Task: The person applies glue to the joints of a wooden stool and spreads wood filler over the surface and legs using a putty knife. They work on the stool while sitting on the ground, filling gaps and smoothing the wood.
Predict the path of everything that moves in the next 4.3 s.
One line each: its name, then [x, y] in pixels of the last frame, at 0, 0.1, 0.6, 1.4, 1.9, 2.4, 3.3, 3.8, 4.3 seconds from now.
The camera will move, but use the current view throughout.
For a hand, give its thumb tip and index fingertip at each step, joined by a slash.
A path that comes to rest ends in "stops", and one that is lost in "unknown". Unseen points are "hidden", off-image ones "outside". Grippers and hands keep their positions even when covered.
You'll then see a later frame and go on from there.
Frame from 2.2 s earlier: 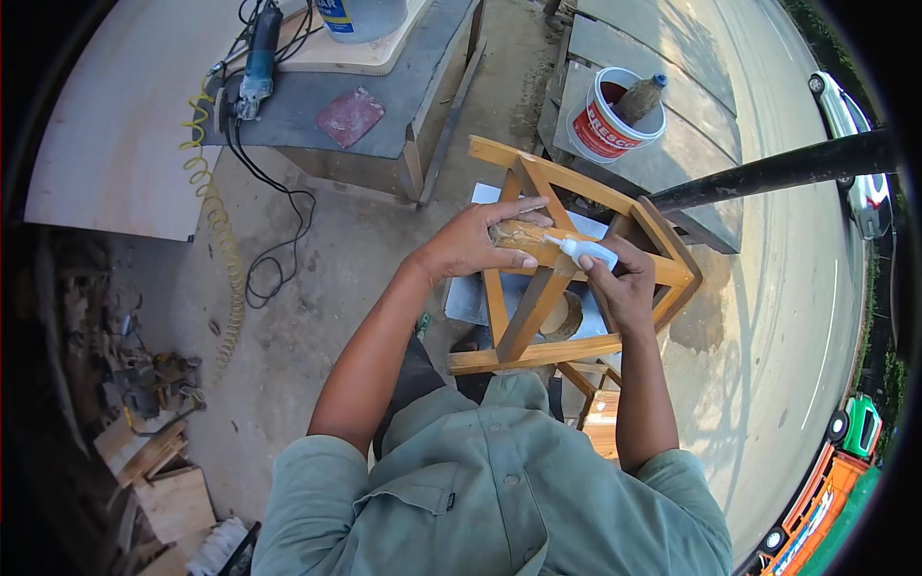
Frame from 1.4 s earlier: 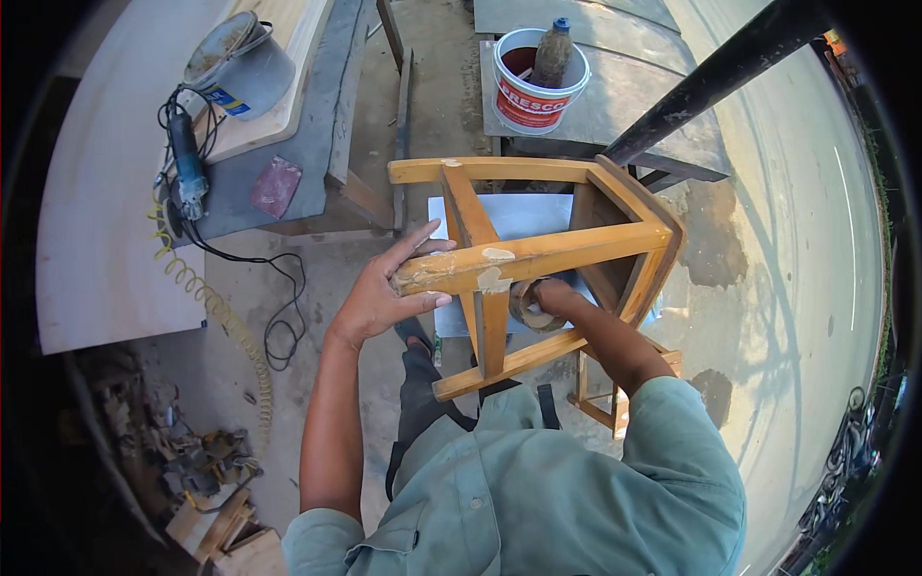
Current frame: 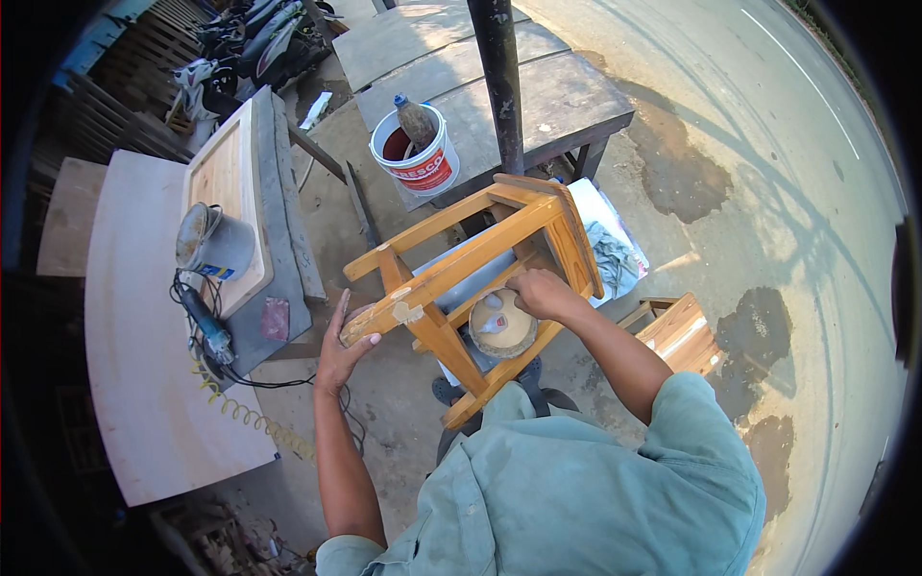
large wooden stool: [483, 281] [481, 281] [483, 283] [484, 267] [474, 276] [477, 277] [528, 274] [506, 280] [506, 299]
small white glue bottle: [493, 304] [501, 303] [635, 153] hidden hidden hidden hidden hidden hidden
worn orange tin of wood filler: [503, 324] [513, 324] [639, 164] [525, 111] [536, 108] stops
left hand: [380, 338]/[347, 291] [379, 337]/[346, 292] [379, 340]/[344, 292] [381, 343]/[333, 299] [367, 321]/[332, 285] [353, 294]/[332, 268] [354, 399]/[347, 386] [336, 398]/[352, 401] [356, 390]/[356, 385]
right hand: [522, 297]/[512, 286] [536, 299]/[524, 285] [677, 139]/[675, 148] [549, 103]/[553, 111] [629, 179]/[631, 185] [544, 278]/[544, 284] [521, 331]/[544, 329] [470, 351]/[495, 350] [455, 371]/[472, 367]

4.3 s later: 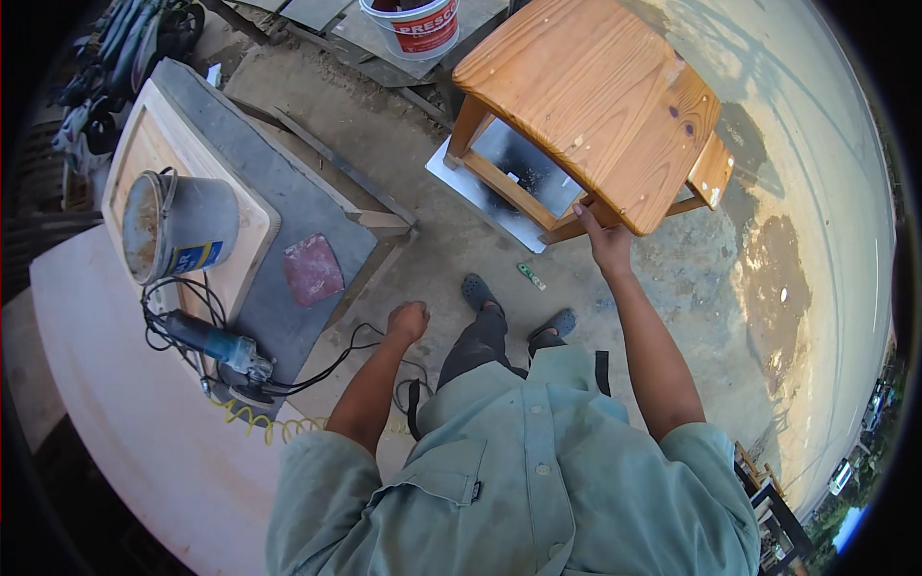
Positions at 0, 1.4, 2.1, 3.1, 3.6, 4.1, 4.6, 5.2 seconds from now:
large wooden stool: [579, 122] [595, 149] [594, 120] [585, 103] [585, 103] [585, 103] [585, 103] [542, 101]
small white glue bottle: hidden hidden hidden hidden hidden hidden [574, 343] [583, 273]
worn orange tin of wood filler: outside outside outside outside outside outside [560, 341] [579, 266]
left hand: [427, 318]/[422, 314] [533, 211]/[535, 209] [419, 205]/[410, 189] outside outside [136, 57]/[128, 48] [528, 388]/[533, 362] [446, 69]/[456, 45]
right hand: [576, 210]/[588, 199] [585, 226]/[596, 209] [624, 238]/[628, 232] [616, 129]/[626, 132] [613, 108]/[623, 108] [664, 277]/[656, 272] [584, 373]/[601, 341] [590, 282]/[596, 273]

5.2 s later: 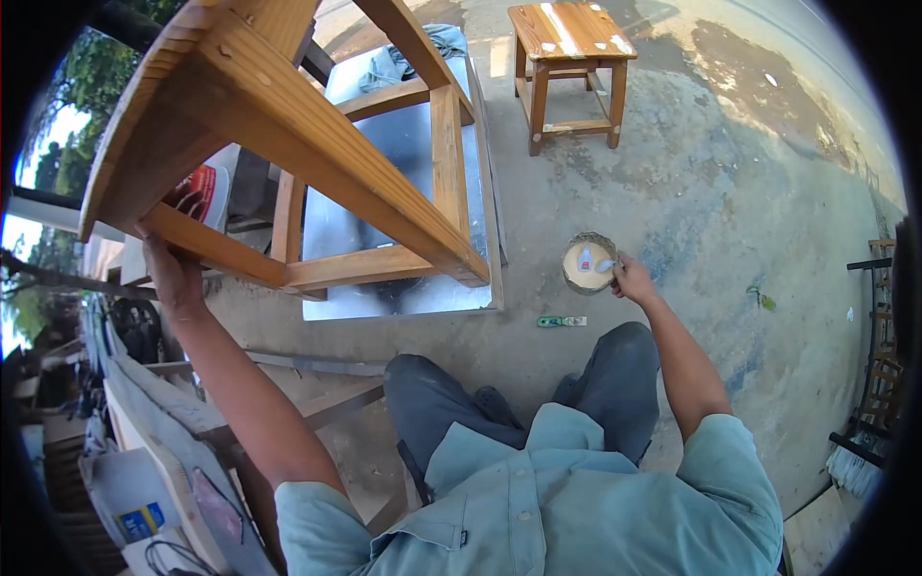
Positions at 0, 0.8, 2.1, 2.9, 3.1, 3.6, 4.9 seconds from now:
large wooden stool: [281, 144] [308, 149] [346, 152] [375, 143] [377, 142] [363, 131] [326, 123]
left hand: [139, 226]/[162, 193] [136, 196]/[147, 192] [182, 176]/[192, 167] [197, 160]/[205, 166] [196, 159]/[205, 165] [206, 159]/[216, 159] [193, 164]/[202, 159]
right hand: [615, 268]/[614, 252] [584, 258]/[584, 256] [588, 238]/[589, 236] [489, 216]/[477, 200] [493, 232]/[485, 199] [469, 253]/[480, 197] [442, 251]/[469, 191]

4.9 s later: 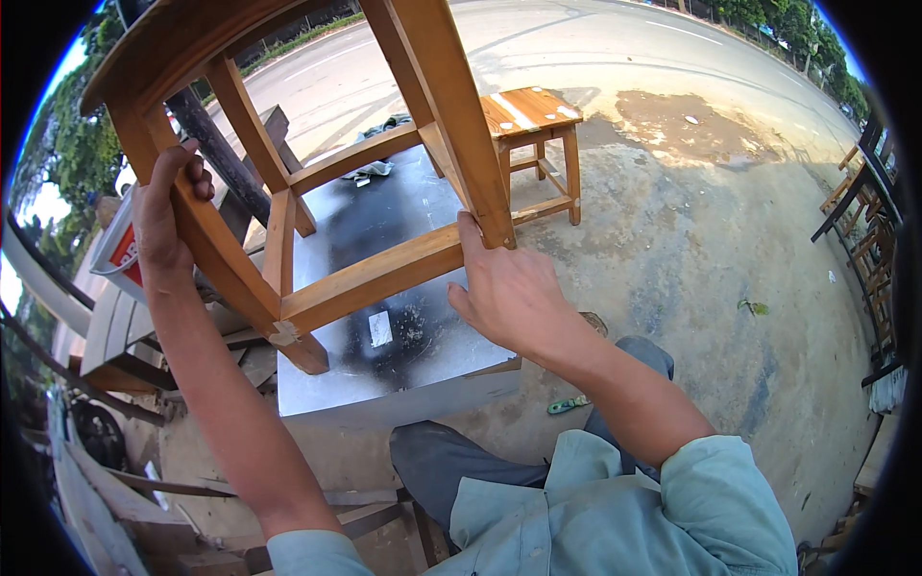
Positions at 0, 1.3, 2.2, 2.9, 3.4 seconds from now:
large wooden stool: [317, 166] [315, 162] [305, 171] [333, 198] [323, 206]
left hand: [185, 144]/[191, 153] [171, 149]/[183, 149] [171, 152]/[182, 151] [133, 185]/[140, 176] [125, 180]/[130, 182]
right hand: [457, 285]/[479, 213] [453, 302]/[471, 231] [459, 301]/[467, 229] [566, 406]/[568, 409] [576, 339]/[576, 340]

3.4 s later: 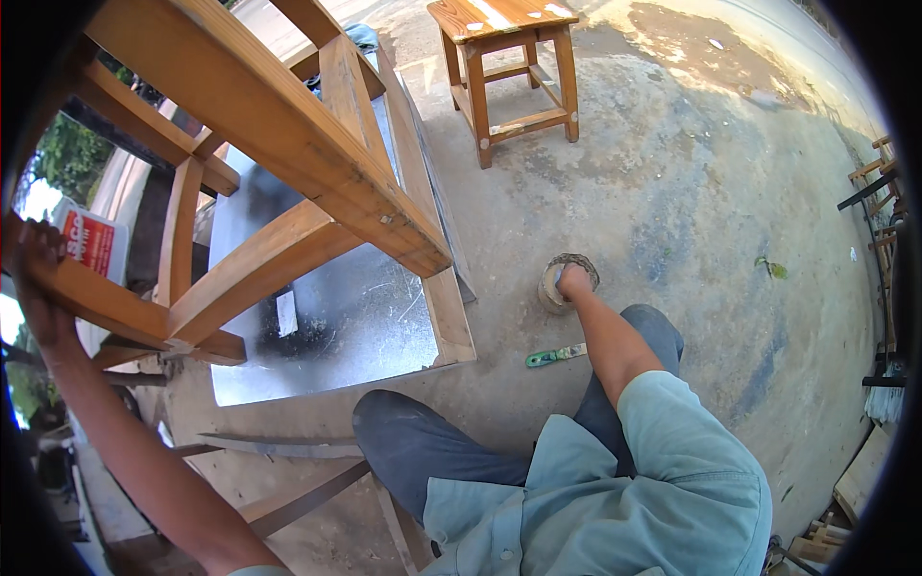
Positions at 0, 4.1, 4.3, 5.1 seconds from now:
large wooden stool: [230, 166] hidden [204, 267] [212, 190]
small white glue bottle: hidden [337, 179] [354, 234] [573, 269]
right hand: [565, 278]/[566, 278] [308, 206]/[354, 167] [377, 238]/[418, 195] [585, 262]/[591, 242]

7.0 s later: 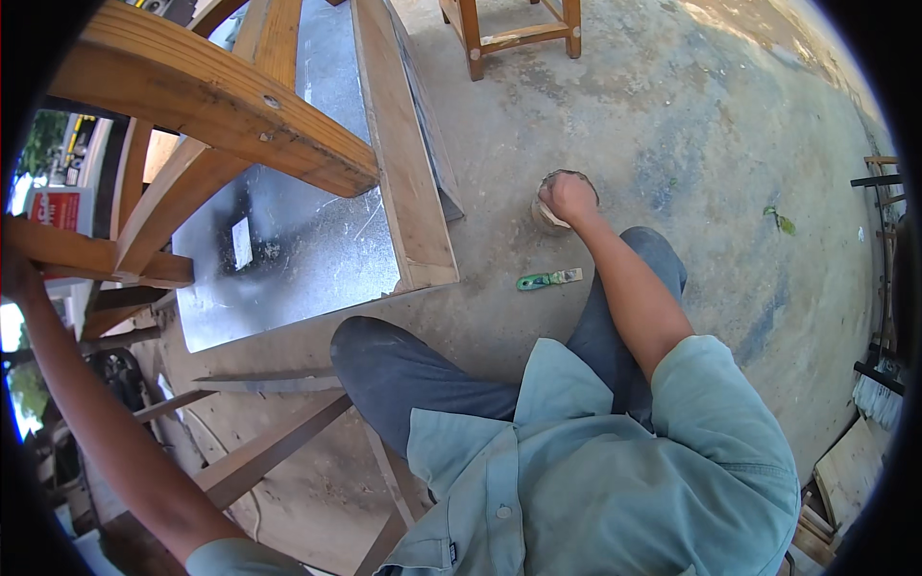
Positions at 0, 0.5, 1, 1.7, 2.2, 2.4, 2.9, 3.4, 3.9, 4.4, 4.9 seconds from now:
large wooden stool: [168, 111] [155, 126] [130, 109] [120, 107] [123, 96] [122, 100] [124, 101] [119, 108] [127, 100] [122, 103] [129, 95]
green-handled putty knife: [549, 279] [564, 234] [597, 106] [225, 257] [391, 199] [238, 245] [201, 416] [289, 72] [390, 162] [328, 227] [395, 166]
right hand: [549, 200]/[551, 199] [521, 273]/[520, 270] [583, 129]/[590, 98] [274, 300]/[303, 147] [421, 164]/[382, 152] [348, 96]/[283, 205] [261, 306]/[260, 337] [396, 96]/[328, 69] [400, 159]/[363, 114] [326, 220]/[326, 142] [414, 196]/[374, 132]

